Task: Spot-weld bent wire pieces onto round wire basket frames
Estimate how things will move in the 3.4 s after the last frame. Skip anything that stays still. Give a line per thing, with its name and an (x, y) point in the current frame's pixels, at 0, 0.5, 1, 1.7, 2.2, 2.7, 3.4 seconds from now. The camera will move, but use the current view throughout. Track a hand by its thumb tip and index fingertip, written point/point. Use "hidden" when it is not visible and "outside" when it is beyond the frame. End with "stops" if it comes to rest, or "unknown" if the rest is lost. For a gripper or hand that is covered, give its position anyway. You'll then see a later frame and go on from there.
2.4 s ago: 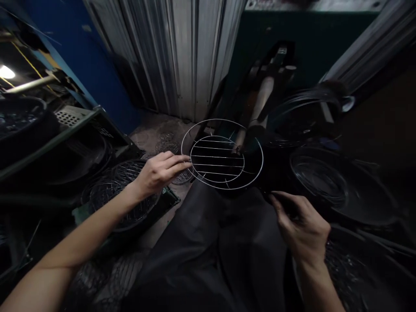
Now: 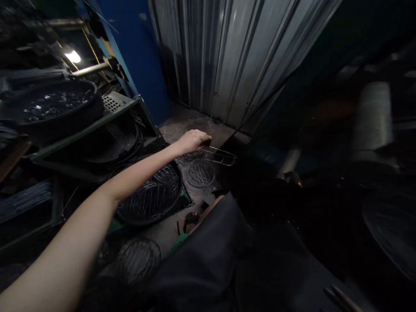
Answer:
round wire basket with barred base: (215, 156) (195, 130) (197, 139) stops
left hand: (204, 146)/(209, 142) (200, 130)/(197, 127) (242, 191)/(245, 182) (228, 274)/(233, 265) (238, 221)/(238, 205) (236, 187)/(236, 178) (252, 224)/(252, 211)

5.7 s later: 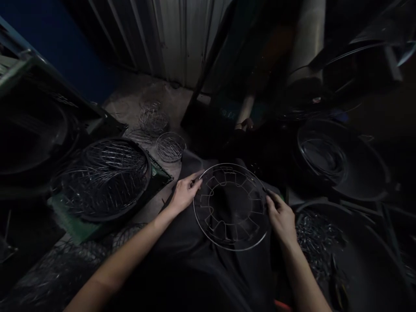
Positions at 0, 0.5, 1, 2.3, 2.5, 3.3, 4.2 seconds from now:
wire basket frame with bent loops: (230, 206) (225, 205) (224, 207) (228, 207) (230, 201) (247, 207) (257, 207)
large plain wire ring: (231, 206) (225, 204) (224, 206) (229, 205) (230, 200) (248, 205) (257, 206)
left hand: (202, 181)/(204, 173) (195, 180)/(200, 175) (203, 176)/(202, 173) (209, 175)/(208, 179) (209, 173)/(209, 178) (226, 176)/(227, 181) (223, 178)/(223, 182)
right hand: (268, 197)/(265, 192) (261, 202)/(258, 197) (263, 206)/(261, 198) (263, 222)/(264, 210) (262, 220)/(266, 213) (280, 235)/(276, 228) (284, 254)/(283, 243)

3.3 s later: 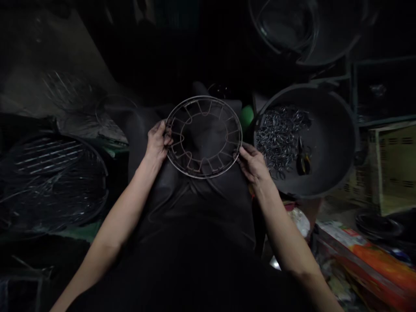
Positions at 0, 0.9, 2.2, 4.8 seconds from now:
wire basket frame with bent loops: (203, 139) (204, 134) (190, 193) (196, 194)
large plain wire ring: (203, 136) (204, 132) (190, 186) (197, 188)
left hand: (166, 117)/(169, 122) (152, 121)/(158, 126) (141, 158)/(151, 157) unknown
right hand: (241, 147)/(239, 143) (240, 164)/(242, 153) (236, 168)/(222, 154) (260, 187)/(249, 163)

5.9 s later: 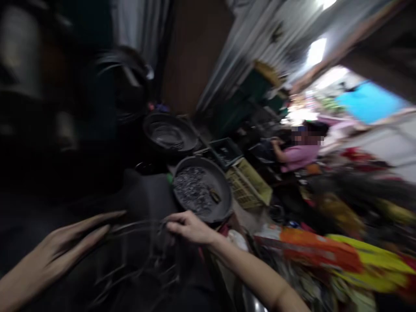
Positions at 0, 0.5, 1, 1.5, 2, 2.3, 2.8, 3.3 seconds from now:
wire basket frame with bent loops: (133, 264) (142, 237) (143, 239) (127, 268) (126, 259) (121, 233) (138, 246) (136, 242)
large plain wire ring: (133, 259) (142, 235) (142, 233) (126, 261) (125, 253) (121, 228) (138, 242) (136, 241)
right hand: (167, 225)/(160, 227) (172, 235)/(166, 213) (177, 214)/(167, 207) (158, 221)/(152, 220) (160, 213)/(154, 204) (162, 217)/(158, 211) (165, 212)/(163, 210) (171, 219)/(168, 214)

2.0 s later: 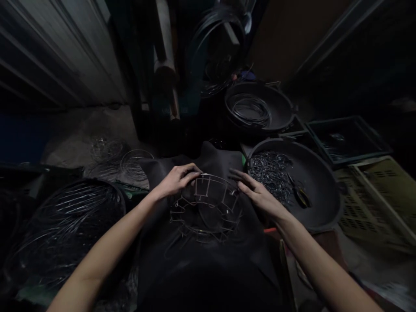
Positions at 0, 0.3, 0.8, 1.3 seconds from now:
wire basket frame with bent loops: (205, 206) (203, 186) (212, 202) (209, 198)
large plain wire ring: (205, 202) (203, 182) (212, 199) (209, 197)
left hand: (201, 174)/(202, 179) (176, 157)/(177, 159) (178, 187)/(180, 185) (180, 186)/(178, 184)
right hand: (239, 184)/(231, 174) (238, 188)/(231, 182) (239, 185)/(235, 183) (244, 194)/(239, 188)

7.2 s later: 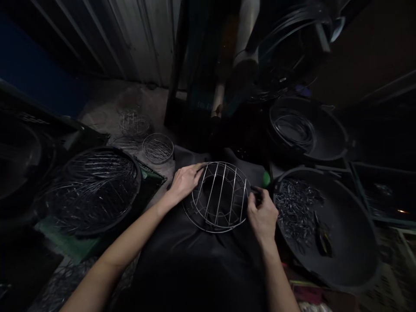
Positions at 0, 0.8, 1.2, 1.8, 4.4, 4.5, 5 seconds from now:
wire basket frame with bent loops: (216, 198) (218, 197) (218, 197) (233, 178) (206, 187) (211, 182) (223, 181)
large plain wire ring: (216, 198) (218, 197) (218, 197) (233, 175) (207, 185) (213, 179) (223, 177)
round wire grate with parallel bars: (220, 195) (218, 195) (217, 195) (228, 186) (206, 193) (211, 187) (220, 188)
right hand: (251, 193)/(250, 188) (244, 205)/(246, 194) (243, 207)/(248, 201) (254, 190)/(247, 186) (267, 239)/(266, 226) (292, 220)/(287, 214) (300, 197)/(301, 201)

